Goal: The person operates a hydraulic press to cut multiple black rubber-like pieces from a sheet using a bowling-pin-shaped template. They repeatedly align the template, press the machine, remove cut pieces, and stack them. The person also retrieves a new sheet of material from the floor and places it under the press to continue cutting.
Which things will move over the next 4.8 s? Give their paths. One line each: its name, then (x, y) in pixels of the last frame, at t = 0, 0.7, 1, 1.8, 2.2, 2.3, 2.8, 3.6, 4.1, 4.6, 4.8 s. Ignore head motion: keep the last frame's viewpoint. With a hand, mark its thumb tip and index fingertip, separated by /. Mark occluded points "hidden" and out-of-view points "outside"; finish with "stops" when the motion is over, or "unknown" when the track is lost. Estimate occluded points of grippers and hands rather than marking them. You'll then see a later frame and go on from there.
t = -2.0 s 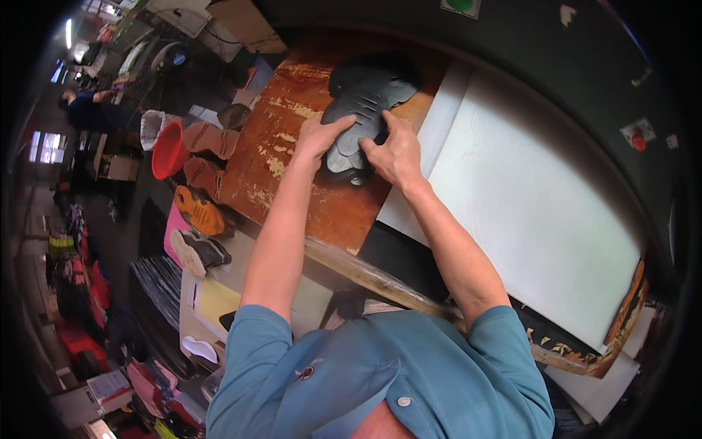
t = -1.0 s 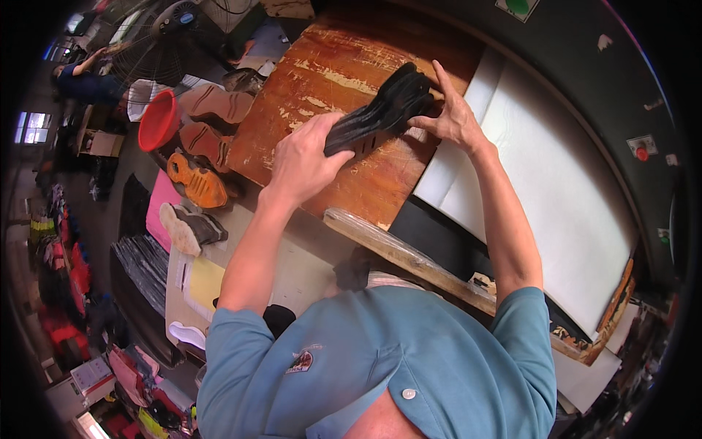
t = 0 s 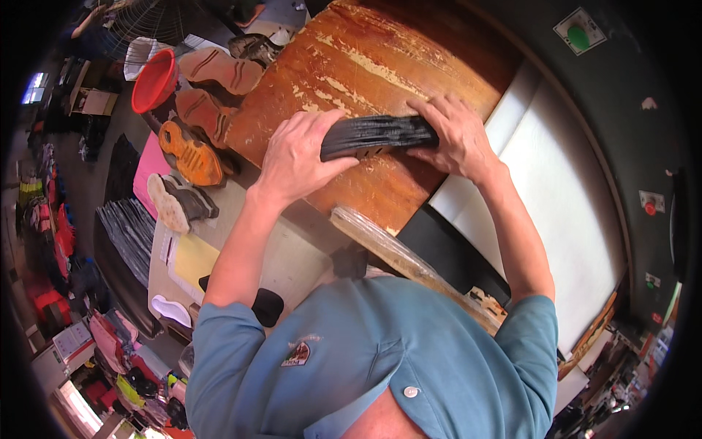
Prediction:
stack of black cut sole pieces: (380, 134) (383, 132) (374, 138) (348, 143) (315, 197) (282, 241) (235, 307) (245, 294) (243, 309) hidden hidden
left hand: (348, 157)/(344, 108) (356, 159)/(342, 117) (356, 164)/(343, 127) (336, 161)/(311, 140) (295, 181)/(285, 164) (257, 219)/(254, 194) (197, 298)/(203, 288) (215, 277)/(210, 281) (228, 234)/(220, 219) (502, 256)/(525, 234) (514, 286)/(540, 274)
right hand: (416, 151)/(411, 98) (407, 157)/(420, 96) (381, 163)/(382, 97) (382, 157)/(394, 130) (391, 194)/(398, 155) (365, 230)/(371, 191) (262, 310)/(273, 290) (282, 305)/(275, 286) (299, 292)/(299, 274) (438, 321)/(440, 306) (457, 330)/(459, 317)

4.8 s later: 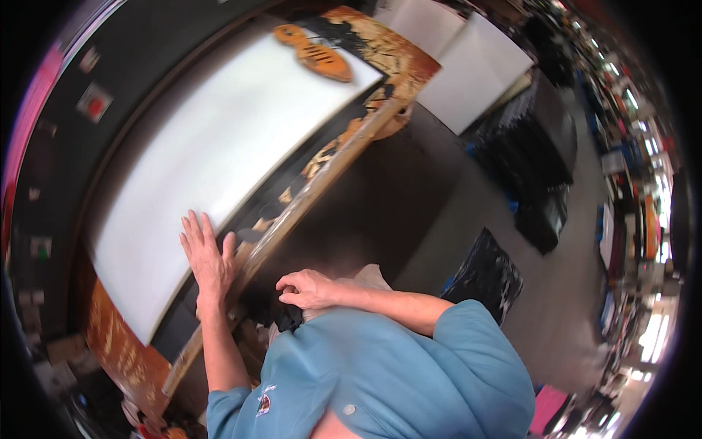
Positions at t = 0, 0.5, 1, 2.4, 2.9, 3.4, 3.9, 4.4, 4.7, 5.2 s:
large black rubber sheet: (552, 126) (552, 126) (552, 126) (552, 126) (552, 126) (542, 117) (546, 112) (549, 119) (550, 125) (565, 108)
left hand: (226, 237)/(203, 213) (374, 253)/(383, 236) (422, 205)/(418, 200) (542, 124)/(541, 123) (536, 112)/(536, 100) (536, 116)/(535, 103) (535, 116)/(533, 103) (534, 114)/(531, 103) (534, 113)/(529, 104) (551, 104)/(545, 98)
right hand: (280, 299)/(278, 288) (371, 242)/(373, 236) (413, 296)/(415, 301) (562, 162)/(562, 162) (559, 128)/(563, 128) (554, 98)/(558, 101) (555, 101)/(557, 103) (553, 126)/(555, 130) (562, 136)/(566, 142) (586, 115)/(583, 123)

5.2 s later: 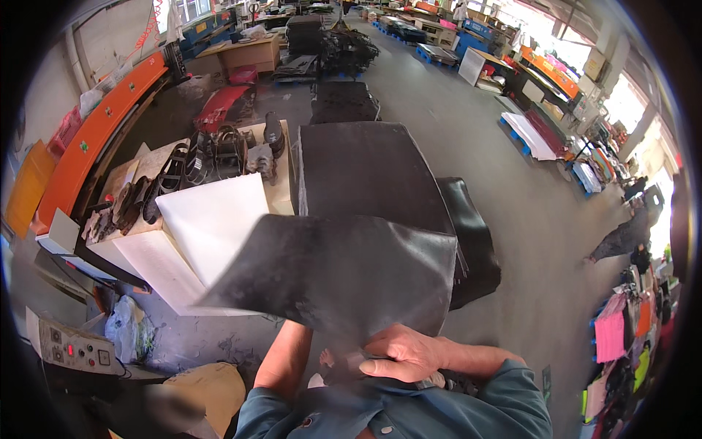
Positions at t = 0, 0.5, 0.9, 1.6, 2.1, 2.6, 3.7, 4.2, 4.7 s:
large black rubber sheet: (340, 274) (392, 238) (353, 307) (225, 405) outside outside hidden hidden hidden
left hand: (323, 258)/(312, 243) (426, 319)/(429, 291) (426, 373)/(432, 367) outside outside outside unknown
right hand: (364, 370)/(376, 362) (455, 272)/(442, 254) (377, 293)/(358, 294) unknown

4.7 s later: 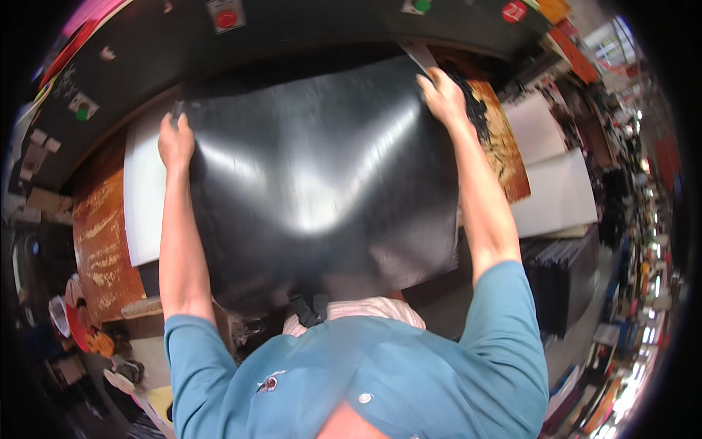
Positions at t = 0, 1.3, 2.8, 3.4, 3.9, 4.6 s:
large black rubber sheet: (320, 187) (343, 144) (308, 152) (290, 149) (272, 140) (272, 140)
orange bowling-pin-shaped cutting die: hidden (450, 109) (417, 108) (413, 101) (229, 143) (206, 162)
left hand: (186, 119)/(177, 123) (319, 157)/(303, 127) (246, 183)/(221, 163) (229, 213)/(213, 198) (226, 215)/(210, 195) (162, 244)/(145, 240)
right hand: (419, 82)/(431, 78) (443, 139)/(446, 111) (417, 142)/(423, 106) (419, 133)/(423, 102) (250, 190)/(250, 144) (351, 146)/(359, 125)

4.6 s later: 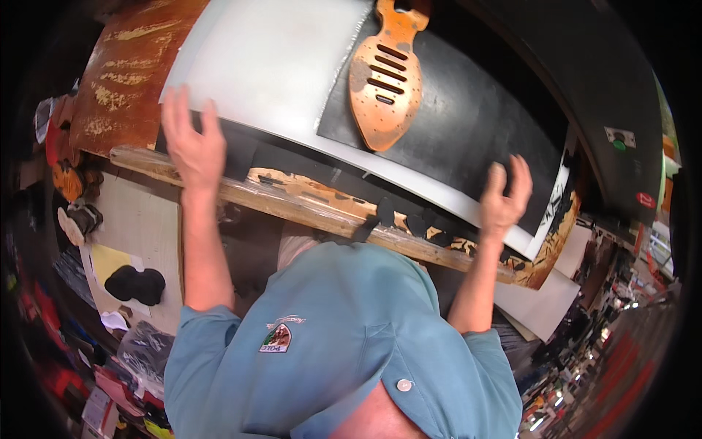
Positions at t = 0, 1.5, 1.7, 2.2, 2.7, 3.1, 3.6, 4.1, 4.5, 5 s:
orange bowling-pin-shaped cutting die: (386, 77) (386, 77) (386, 77) (386, 77) (386, 77) (377, 39) (385, 36) (364, 52) (364, 52) hidden
worn wooden sliding press tray: (329, 222) (329, 222) (329, 222) (329, 222) (329, 222) (329, 222) (329, 222) (330, 200) (361, 170) (401, 114)
left hand: (221, 103)/(199, 85) (171, 48)/(152, 58) (170, 42)/(152, 53) (168, 54)/(153, 60) (265, 49)/(262, 32) (321, 77)/(330, 52) (325, 77)/(333, 51) (338, 163)/(333, 166) (337, 135)/(324, 143) (362, 60)/(342, 70)
right hand: (491, 165)/(509, 155) (541, 207)/(546, 221) (537, 214)/(542, 228) (538, 213)/(543, 225) (529, 180)/(547, 174) (336, 99)/(377, 48) (346, 86)/(376, 46) (467, 101)/(482, 88) (615, 162)/(605, 158) (504, 155)/(506, 160)

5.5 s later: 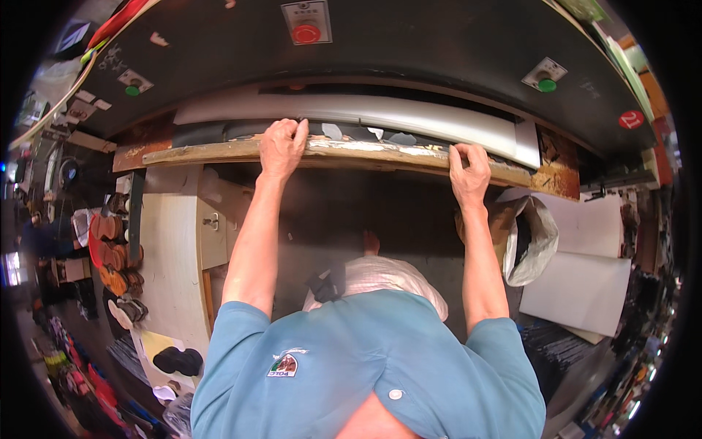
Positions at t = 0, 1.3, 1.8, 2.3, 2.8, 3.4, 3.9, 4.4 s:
orange bowling-pin-shaped cutting die: hidden (322, 173) (323, 173) (331, 165) (352, 171) (340, 168) (333, 189) hidden
worn wooden sliding press tray: (356, 151) (305, 304) (305, 304) (305, 304) (305, 304) (305, 304) (345, 290) (360, 261)
single black slotted sole piece: hidden (324, 183) (315, 185) (206, 181) (150, 205) (150, 205) (150, 205) hidden
left hand: (305, 124)/(295, 135) (276, 229)/(269, 209) (294, 213)/(303, 200) (184, 219)/(187, 211) (184, 225)/(172, 213) (312, 287)/(310, 281) (302, 269)/(295, 276) (299, 246)/(291, 253)
right hand: (454, 150)/(456, 151) (320, 209)/(331, 157) (330, 206)/(330, 158) (352, 197)/(339, 162) (341, 214)/(362, 162) (336, 218)/(344, 174) (364, 190)/(377, 157) (528, 229)/(523, 230)

